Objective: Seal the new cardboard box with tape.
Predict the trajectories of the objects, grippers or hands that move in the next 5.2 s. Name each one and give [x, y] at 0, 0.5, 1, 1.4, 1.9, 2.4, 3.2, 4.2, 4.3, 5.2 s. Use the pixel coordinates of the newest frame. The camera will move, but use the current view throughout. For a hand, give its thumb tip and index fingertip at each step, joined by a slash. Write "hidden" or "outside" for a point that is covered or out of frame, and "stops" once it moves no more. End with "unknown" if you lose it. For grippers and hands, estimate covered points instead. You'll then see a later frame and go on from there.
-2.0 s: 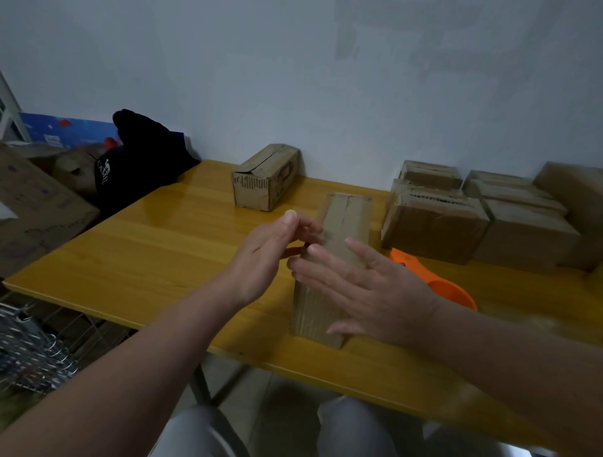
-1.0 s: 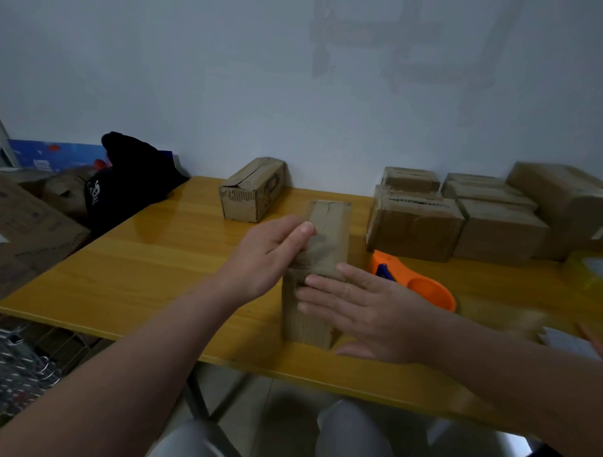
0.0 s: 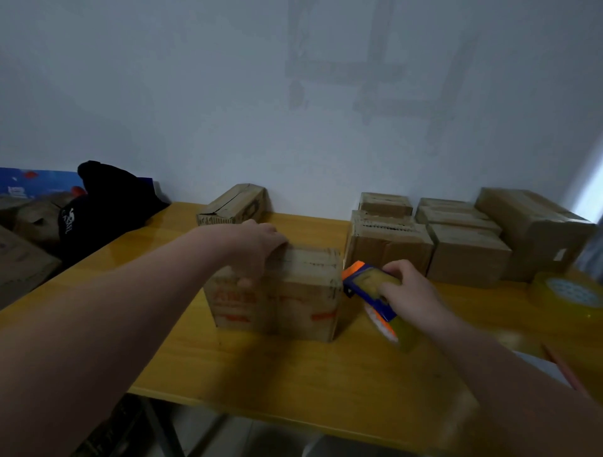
narrow cardboard box with red print: [275, 292] [293, 305] [277, 287] [262, 284] [262, 284] [262, 284] [262, 284] [273, 274] stops
orange and blue tape dispenser: [379, 300] [373, 313] [372, 277] [360, 264] [338, 264] [358, 273] [342, 293] [344, 297] [353, 300] [350, 316]
left hand: [251, 280]/[285, 241] [268, 264]/[309, 244] [274, 291]/[308, 256] [280, 237]/[281, 224] [275, 240]/[276, 248] [229, 242]/[225, 256] [235, 272]/[238, 282] [276, 297]/[291, 247] [279, 295]/[296, 248] [266, 274]/[292, 241]
right hand: [373, 283]/[379, 265] [363, 311]/[386, 285] [381, 287]/[388, 249] [374, 288]/[372, 234] [360, 289]/[345, 228] [372, 293]/[353, 237] [362, 320]/[340, 265] [363, 329]/[342, 269] [374, 333]/[350, 268] [357, 308]/[333, 287]

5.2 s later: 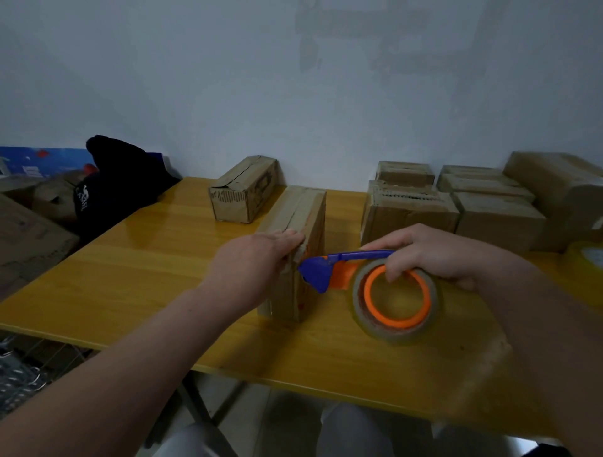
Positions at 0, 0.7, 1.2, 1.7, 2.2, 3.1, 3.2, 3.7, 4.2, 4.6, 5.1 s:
narrow cardboard box with red print: [294, 247] [281, 250] [261, 291] [270, 298] [265, 302] [268, 301] [267, 302] [267, 278] [255, 251] [235, 285] [250, 274]
orange and blue tape dispenser: [375, 287] [383, 286] [358, 309] stops
left hand: [283, 246]/[309, 211] [276, 208]/[290, 199] [300, 186]/[312, 194] [321, 249]/[331, 220] [316, 254]/[328, 217] [318, 255]/[329, 218] [318, 255]/[329, 216] [297, 228]/[289, 168] [279, 240]/[281, 179] [255, 260]/[255, 211] [248, 271]/[251, 264]
right hand: [381, 279]/[354, 259] [385, 283]/[373, 245] [344, 232]/[341, 208] [338, 238]/[341, 221] [335, 243]/[330, 219] [325, 203]/[334, 235] [327, 199]/[343, 237] [317, 183]/[303, 201] [294, 176]/[279, 171] [253, 268]/[250, 177] [265, 333]/[239, 225]

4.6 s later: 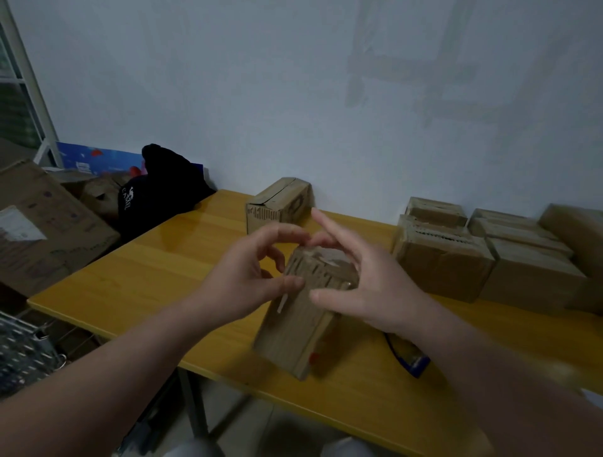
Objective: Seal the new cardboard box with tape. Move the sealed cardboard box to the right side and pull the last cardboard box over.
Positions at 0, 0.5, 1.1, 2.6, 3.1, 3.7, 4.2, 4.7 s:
narrow cardboard box with red print: [303, 309] [313, 299] [312, 291] [325, 281] [358, 204] [383, 215] [387, 212] [391, 210]
long cardboard box with black print: [279, 204] [279, 204] [279, 204] [279, 204] [281, 195] [286, 202] [289, 204] [303, 238]
left hand: [303, 283]/[309, 237] [293, 292]/[295, 286] [265, 312]/[283, 267] [287, 274]/[297, 228] [282, 217]/[286, 198] [286, 217]/[276, 198] [288, 219]/[279, 198] [296, 254]/[286, 221]
right hand: [305, 292]/[310, 206] [304, 357]/[292, 249] [313, 366]/[289, 294] [292, 278]/[301, 240] [341, 199]/[342, 178] [368, 206]/[371, 190] [368, 208]/[377, 185] [366, 255]/[377, 245]

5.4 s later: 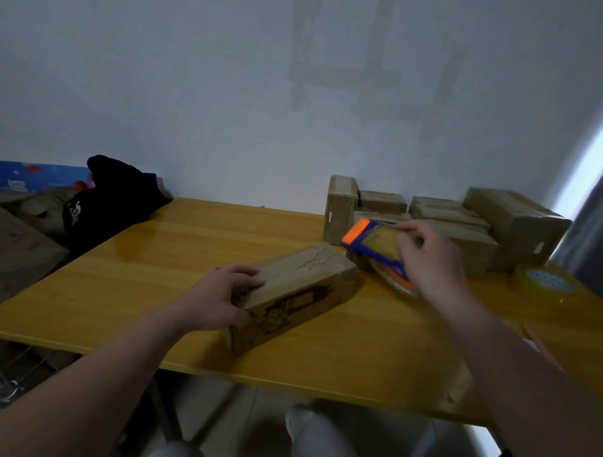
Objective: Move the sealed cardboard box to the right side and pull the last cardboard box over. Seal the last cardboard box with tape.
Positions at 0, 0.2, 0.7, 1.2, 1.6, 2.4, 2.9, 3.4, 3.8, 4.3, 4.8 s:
long cardboard box with black print: [290, 297] [302, 307] [309, 312] [306, 308] [306, 308] [306, 308] [305, 309] [304, 306] [309, 306] [318, 310] [284, 304]
orange and blue tape dispenser: [386, 253] [375, 232] [317, 260] [321, 259] [316, 261] [305, 270] [306, 270] [305, 270] [305, 269] [362, 277] [324, 274]
left hand: [250, 315]/[265, 275] [246, 319]/[275, 285] [246, 318]/[281, 289] [240, 248]/[248, 242] [258, 257]/[260, 261] [226, 276]/[222, 290] [235, 290]/[232, 300] [262, 293]/[235, 260] [276, 299]/[282, 267] [284, 306]/[283, 263] [265, 315]/[287, 273]
right hand: [400, 228]/[394, 220] [375, 214]/[390, 195] [320, 266]/[319, 226] [329, 266]/[324, 227] [324, 268]/[315, 227] [303, 262]/[284, 237] [304, 264]/[287, 236] [303, 262]/[288, 235] [297, 261]/[288, 229] [366, 275]/[351, 241] [330, 270]/[318, 233]

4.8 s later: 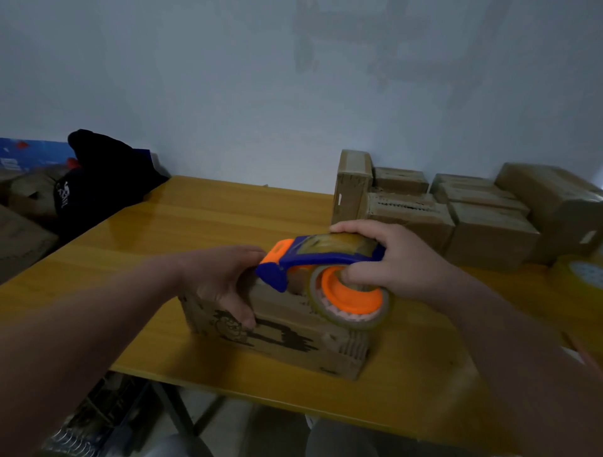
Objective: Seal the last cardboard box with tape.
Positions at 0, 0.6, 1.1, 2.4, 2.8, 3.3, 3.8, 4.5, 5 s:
long cardboard box with black print: [278, 320] [264, 313] [264, 313] [261, 314] [243, 302] [249, 302] [234, 296] [236, 285] [231, 282]
orange and blue tape dispenser: [330, 275] [312, 274] [309, 275] [368, 291] [331, 284] [368, 304] [353, 301] [369, 318] [349, 318]
left hand: [259, 324]/[287, 270] [239, 313]/[214, 238] [248, 321]/[234, 250] [314, 341]/[294, 263] [279, 327]/[277, 256] [289, 325]/[273, 253] [309, 328]/[291, 259] [290, 317]/[276, 249] [284, 310]/[297, 260]
right hand: [337, 276]/[323, 227] [318, 266]/[307, 229] [310, 264]/[299, 228] [371, 286]/[354, 246] [330, 272]/[326, 233] [374, 319]/[363, 264] [366, 322]/[355, 266] [377, 340]/[361, 280] [355, 333]/[350, 283]

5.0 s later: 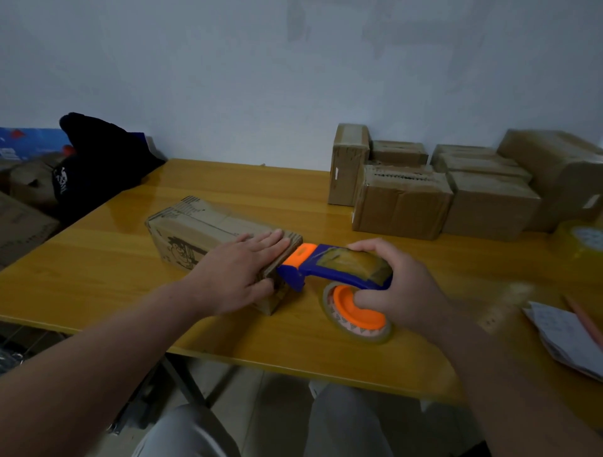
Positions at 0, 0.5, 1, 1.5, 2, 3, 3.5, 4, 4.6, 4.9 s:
long cardboard box with black print: [224, 252] [226, 251] [225, 251] [222, 249] [224, 250] [277, 247] [271, 248] stops
orange and blue tape dispenser: [343, 285] [376, 282] [364, 293] [340, 282] [363, 290] [351, 247] [337, 240] [353, 261] [342, 266] [342, 269]
left hand: [279, 279]/[292, 231] [275, 275]/[291, 229] [274, 277]/[292, 229] [276, 277]/[292, 230] [282, 273]/[294, 230] [267, 287]/[287, 232] [270, 230]/[274, 241] [217, 240]/[211, 250] [220, 250]/[212, 268] [228, 261]/[225, 278]
right hand: [349, 299]/[343, 250] [385, 302]/[369, 244] [359, 297]/[347, 255] [338, 272]/[326, 250] [363, 281]/[358, 265] [361, 279]/[360, 219] [359, 279]/[347, 210] [369, 291]/[345, 225] [353, 290]/[333, 231] [356, 295]/[334, 236]

